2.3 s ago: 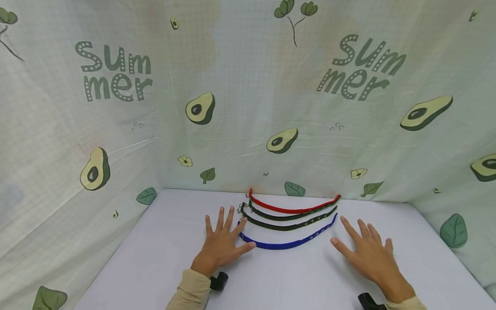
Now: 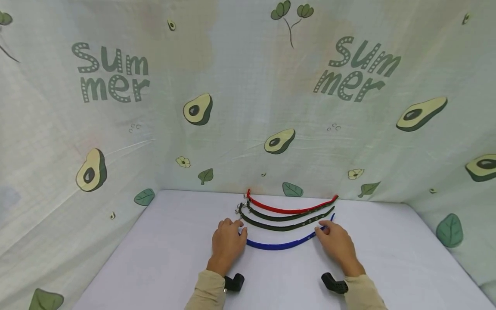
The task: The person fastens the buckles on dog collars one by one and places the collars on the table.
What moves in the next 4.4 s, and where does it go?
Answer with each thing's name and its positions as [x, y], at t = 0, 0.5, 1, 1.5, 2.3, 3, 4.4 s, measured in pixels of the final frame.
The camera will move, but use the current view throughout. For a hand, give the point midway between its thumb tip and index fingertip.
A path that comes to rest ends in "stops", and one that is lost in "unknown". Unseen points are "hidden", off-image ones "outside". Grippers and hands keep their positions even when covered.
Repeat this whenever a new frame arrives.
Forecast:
blue dog collar: [281, 246] [281, 246] [280, 246] [280, 250] [282, 256] [282, 263] [284, 276]
left hand: [245, 231] [245, 234] [245, 237] [246, 237] [245, 222] [247, 220] [254, 222]
right hand: [322, 230] [317, 233] [320, 232] [323, 236] [323, 225] [311, 225] [301, 232]

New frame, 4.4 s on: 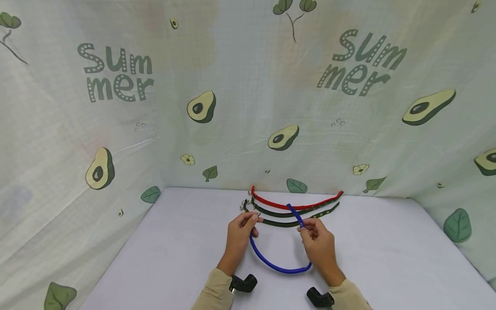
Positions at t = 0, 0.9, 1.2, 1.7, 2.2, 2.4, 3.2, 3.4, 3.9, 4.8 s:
blue dog collar: [288, 271] [288, 274] [288, 273] [288, 272] [287, 268] [287, 268] [287, 265] [286, 264] [286, 265] [286, 260]
left hand: [259, 218] [265, 218] [267, 219] [271, 220] [275, 223] [276, 225] [283, 230] [284, 231] [285, 231] [280, 224]
right hand: [305, 228] [293, 230] [290, 232] unknown

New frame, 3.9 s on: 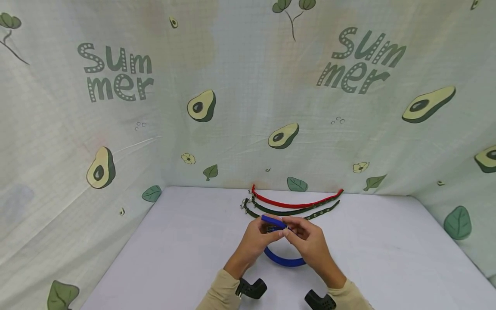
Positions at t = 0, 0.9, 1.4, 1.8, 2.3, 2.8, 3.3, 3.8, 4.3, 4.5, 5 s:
right hand: [285, 229] [287, 229] [291, 230] [293, 230] [283, 228] [289, 224] [296, 214] [298, 212] [293, 218] stops

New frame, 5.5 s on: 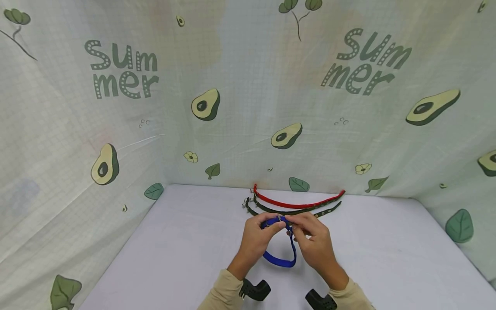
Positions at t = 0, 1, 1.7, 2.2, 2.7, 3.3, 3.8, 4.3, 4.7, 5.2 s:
left hand: [286, 223] [284, 220] [276, 213] [277, 214] [284, 221] [288, 225] stops

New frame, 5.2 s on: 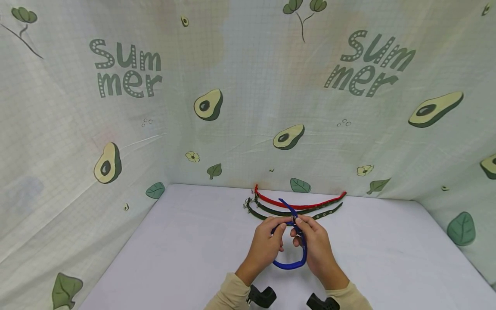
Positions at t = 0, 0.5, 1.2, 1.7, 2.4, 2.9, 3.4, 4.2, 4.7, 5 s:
right hand: [298, 221] [298, 221] [294, 220] [293, 223] [300, 221] [298, 221] [301, 221] [303, 229] stops

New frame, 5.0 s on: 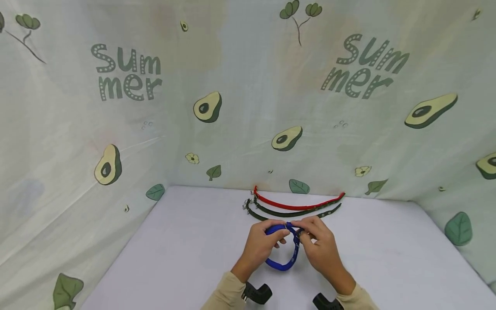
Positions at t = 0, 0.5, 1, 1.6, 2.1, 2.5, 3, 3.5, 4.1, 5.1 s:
blue dog collar: [280, 267] [281, 267] [281, 269] [285, 272] [286, 273] [286, 272] [286, 271] [286, 270] [286, 274] [289, 277]
right hand: [301, 230] [301, 230] [298, 230] [292, 231] [290, 233] [291, 232] [290, 232] [291, 232] [293, 231] [295, 231]

